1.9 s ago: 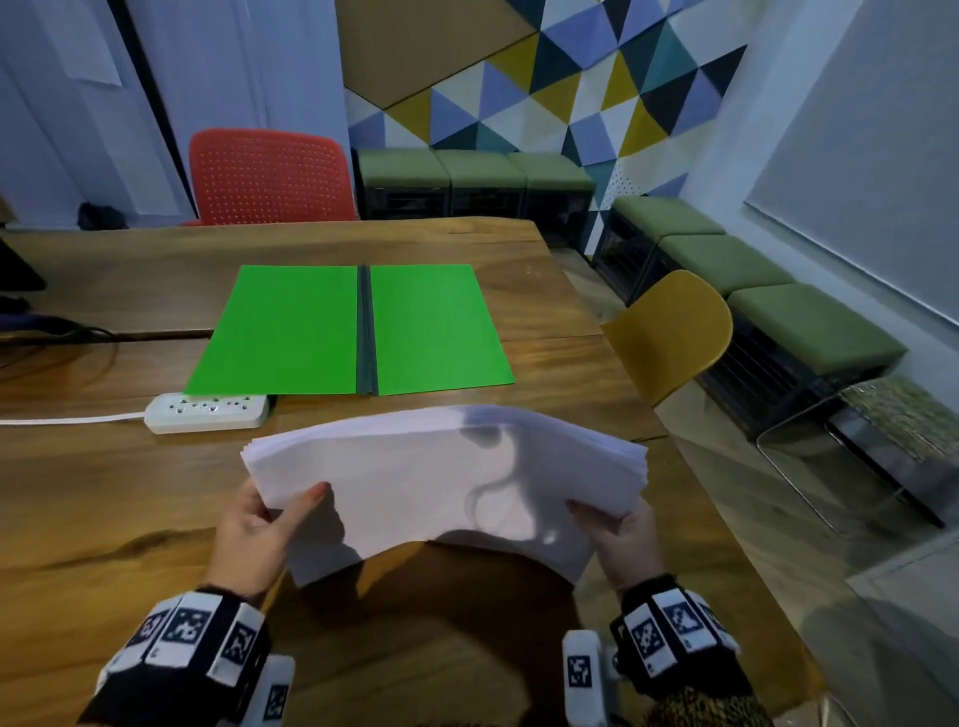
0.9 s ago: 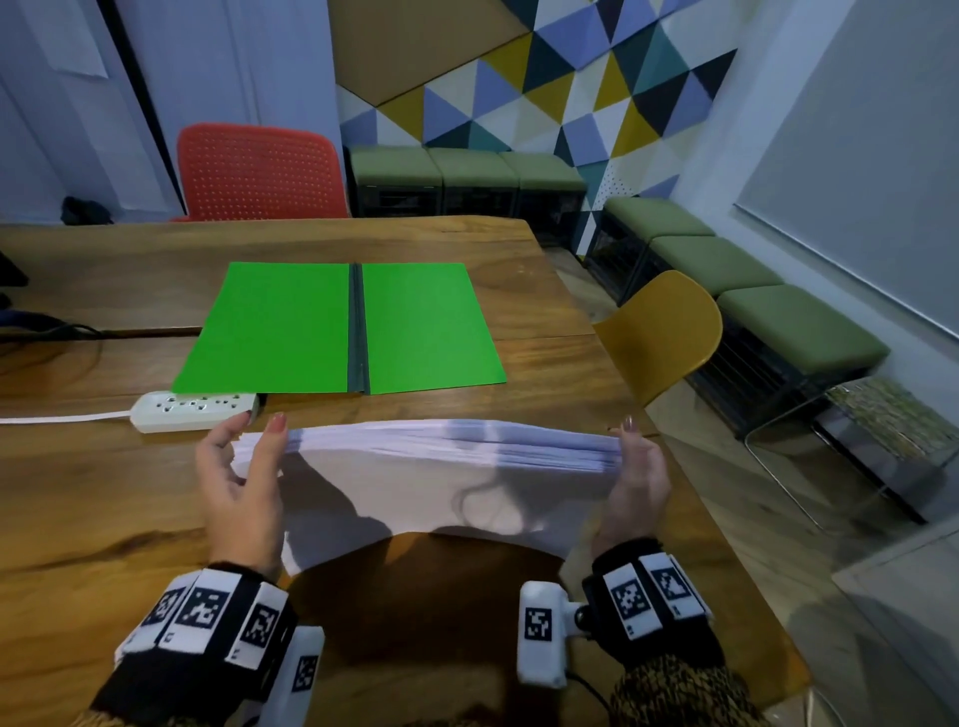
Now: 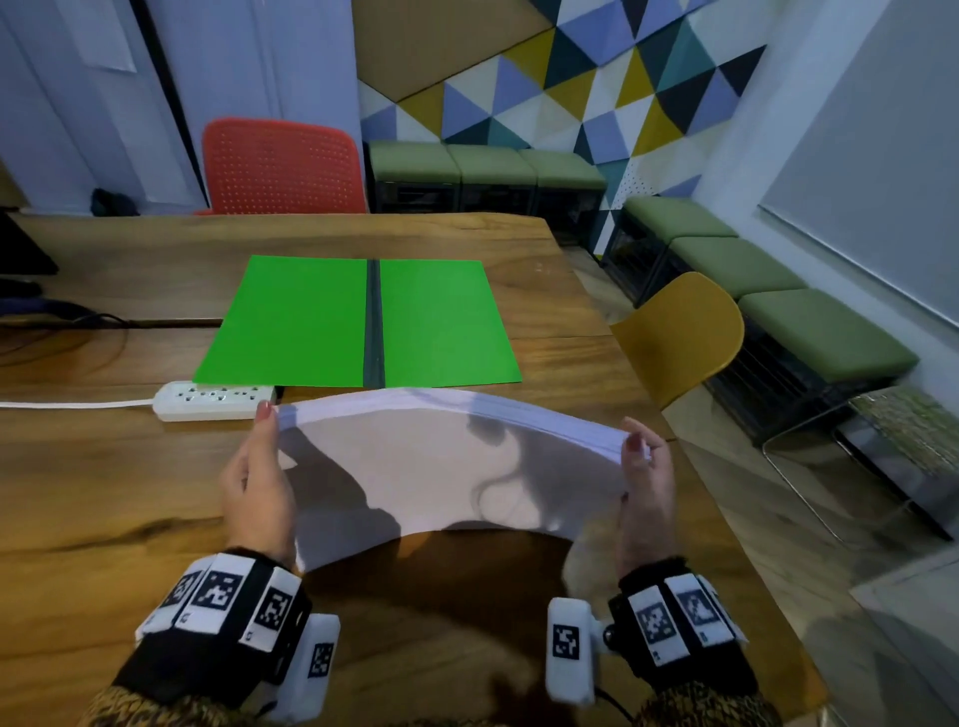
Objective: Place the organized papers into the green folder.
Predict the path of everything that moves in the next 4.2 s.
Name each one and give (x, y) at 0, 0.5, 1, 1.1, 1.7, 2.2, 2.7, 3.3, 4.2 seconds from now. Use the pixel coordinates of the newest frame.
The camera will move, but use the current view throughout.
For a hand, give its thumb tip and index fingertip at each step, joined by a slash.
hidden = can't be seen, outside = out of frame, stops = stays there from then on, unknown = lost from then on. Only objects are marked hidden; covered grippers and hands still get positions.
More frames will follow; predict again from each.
stack of white papers: (450, 468) (452, 477) (455, 473) (459, 459) (458, 486) (461, 471) (473, 481) (490, 409) (489, 447)
left hand: (266, 405)/(288, 421) (293, 396)/(296, 406) (323, 477)/(325, 451) (328, 465)/(325, 441) (328, 501)/(324, 471) (339, 490)/(319, 465) (384, 469)/(321, 325) (394, 393)/(422, 404) (405, 403)/(402, 305)
right hand: (615, 438)/(616, 415) (595, 487)/(602, 474) (580, 492)/(597, 451) (583, 489)/(602, 446) (581, 508)/(601, 475) (579, 519)/(596, 474) (593, 422)/(573, 419) (599, 395)/(631, 338) (588, 440)/(635, 337)

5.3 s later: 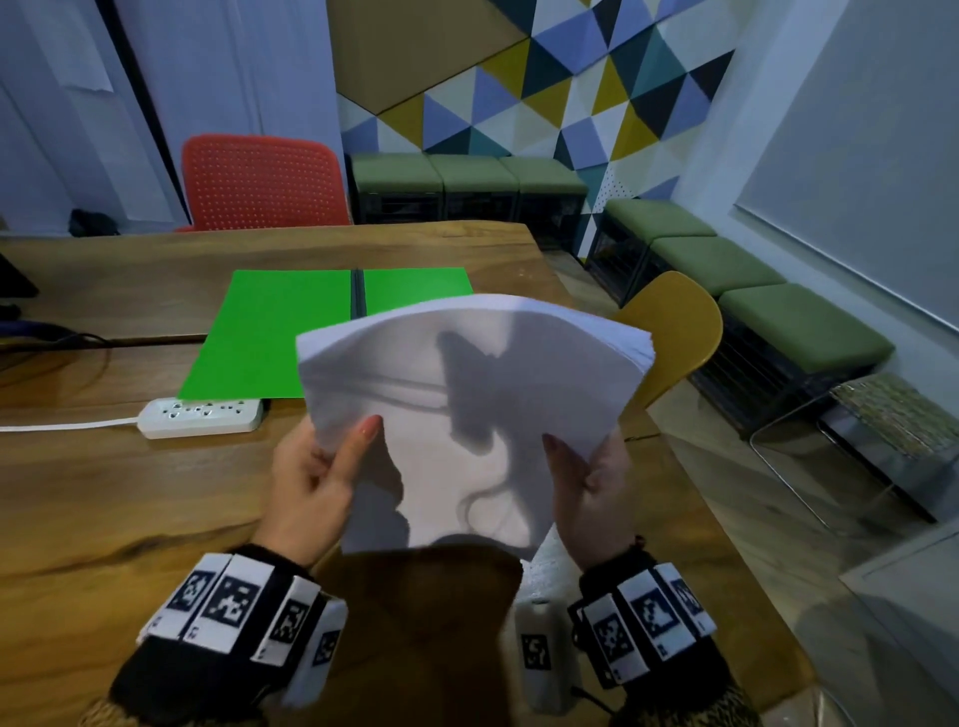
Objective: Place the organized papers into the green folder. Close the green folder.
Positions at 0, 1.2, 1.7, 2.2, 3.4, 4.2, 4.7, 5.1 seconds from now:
stack of white papers: (468, 426) (428, 489) (453, 431) (464, 433) (477, 479) (475, 489) (475, 489) hidden
green folder: (333, 307) (333, 307) (333, 307) (342, 340) (368, 478) (375, 486) (393, 489) (480, 489)
left hand: (377, 421)/(382, 421) (392, 493)/(393, 471) (325, 379)/(318, 379) (322, 440)/(318, 437) (318, 613)/(312, 602) (214, 579)/(225, 570) (309, 531)/(331, 535) (380, 576)/(377, 544)
right hand: (550, 435)/(558, 403) (499, 524)/(487, 489) (500, 482)/(497, 452) (513, 481)/(516, 452) (542, 526)/(536, 497) (551, 520)/(556, 517) (564, 513)/(558, 513) (595, 525)/(566, 542)

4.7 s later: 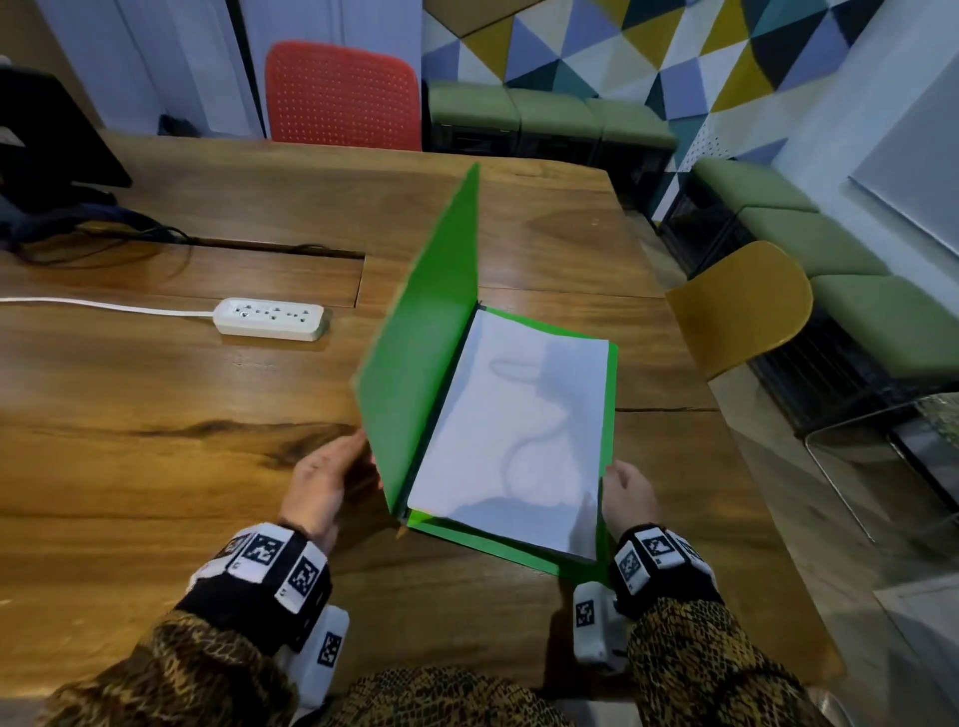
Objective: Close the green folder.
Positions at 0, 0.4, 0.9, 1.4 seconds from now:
green folder: (445, 411) (527, 428) (477, 410) (462, 387)
left hand: (362, 436)/(382, 443) (421, 491)/(420, 463) (380, 495)/(377, 468) (327, 408)/(346, 423)
right hand: (609, 467)/(600, 466) (639, 483)/(604, 495) (558, 456)/(558, 456) (539, 405)/(545, 404)

